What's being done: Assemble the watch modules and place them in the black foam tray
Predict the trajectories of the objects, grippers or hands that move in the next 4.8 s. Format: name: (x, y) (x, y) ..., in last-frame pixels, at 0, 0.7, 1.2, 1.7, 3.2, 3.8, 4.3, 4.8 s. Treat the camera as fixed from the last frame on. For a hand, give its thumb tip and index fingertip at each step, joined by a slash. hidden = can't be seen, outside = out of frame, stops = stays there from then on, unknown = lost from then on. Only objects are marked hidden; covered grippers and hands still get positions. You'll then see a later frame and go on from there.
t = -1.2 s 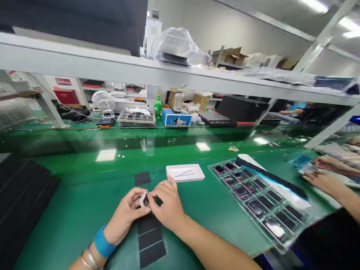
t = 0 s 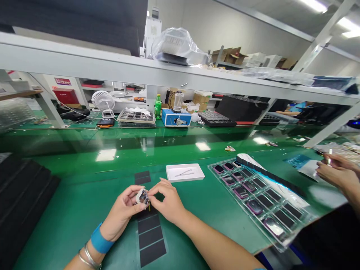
white watch module with yellow battery: (142, 197) (137, 194) (146, 205) (136, 197) (136, 194) (137, 195) (141, 201) (141, 203)
small black adhesive pad: hidden hidden hidden hidden (147, 198) (147, 196) (143, 204) (141, 206)
left hand: (146, 203)/(144, 188) (138, 194)/(138, 183) (151, 202)/(153, 192) (138, 192)/(139, 184) (137, 190)/(139, 182) (139, 190)/(140, 183) (147, 193)/(148, 189) (147, 195)/(148, 190)
right hand: (150, 196)/(148, 199) (151, 195)/(150, 185) (149, 196)/(143, 189) (146, 207)/(140, 196) (149, 196)/(150, 199) (149, 198)/(149, 200) (146, 201)/(148, 195) (145, 203)/(145, 202)

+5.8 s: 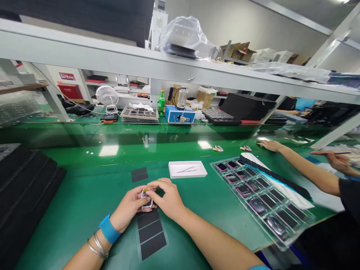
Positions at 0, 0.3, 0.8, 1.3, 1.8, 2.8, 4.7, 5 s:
white watch module with yellow battery: (147, 200) (145, 196) (145, 190) (146, 193) (134, 182) hidden hidden hidden
white watch module with yellow battery: (217, 149) (217, 149) (217, 149) (217, 149) (217, 149) hidden hidden (203, 147)
left hand: (155, 197)/(156, 189) (148, 195)/(152, 183) (149, 189)/(151, 178) (150, 192)/(147, 177) (138, 179)/(138, 172) unknown
right hand: (148, 191)/(147, 187) (148, 192)/(142, 194) (149, 195)/(146, 182) (145, 199)/(144, 180) (154, 184)/(154, 174) (150, 190)/(151, 184) (198, 142)/(200, 140) (200, 148)/(205, 148)

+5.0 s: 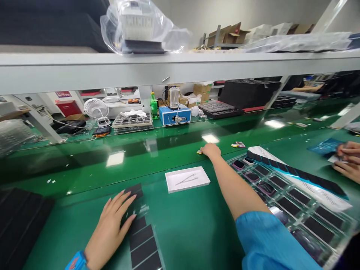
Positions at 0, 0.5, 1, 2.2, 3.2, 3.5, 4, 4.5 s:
white watch module with yellow battery: (200, 151) (179, 154) (115, 245) (112, 242) (121, 238) (113, 236) (122, 248) (122, 249)
left hand: (132, 213)/(136, 195) (124, 212)/(124, 197) (134, 232)/(135, 207) (126, 228)/(125, 205) (134, 233)/(130, 211) (125, 227)/(124, 206) (133, 231)/(138, 210) (140, 225)/(143, 216)
right hand: (200, 150)/(205, 149) (182, 154)/(184, 147) (134, 226)/(135, 210) (154, 200)/(154, 202) (140, 222)/(136, 230) (131, 233)/(136, 211) (138, 220)/(135, 208) (138, 219)/(131, 210)

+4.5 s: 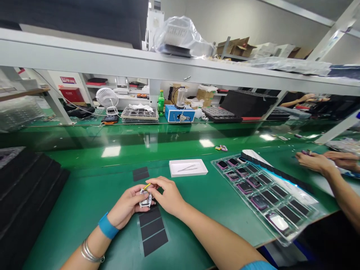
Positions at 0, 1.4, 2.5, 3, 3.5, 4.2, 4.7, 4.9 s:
white watch module with yellow battery: (145, 198) (137, 190) (141, 194) (139, 194) (144, 194) (143, 191) stops
small black adhesive pad: hidden (148, 196) (142, 197) (141, 197) (146, 196) hidden hidden hidden
left hand: (151, 194)/(152, 189) (140, 185)/(142, 180) (148, 189)/(148, 183) (146, 187)/(146, 182) (148, 192)/(150, 184) (143, 192)/(148, 181) (145, 188)/(147, 178) (147, 190)/(149, 180)
right hand: (149, 189)/(144, 181) (150, 193)/(149, 194) (146, 195)/(147, 194) (145, 194)/(144, 197) (149, 184)/(148, 185) (147, 189)/(140, 188) (147, 193)/(145, 182) (145, 197)/(145, 179)

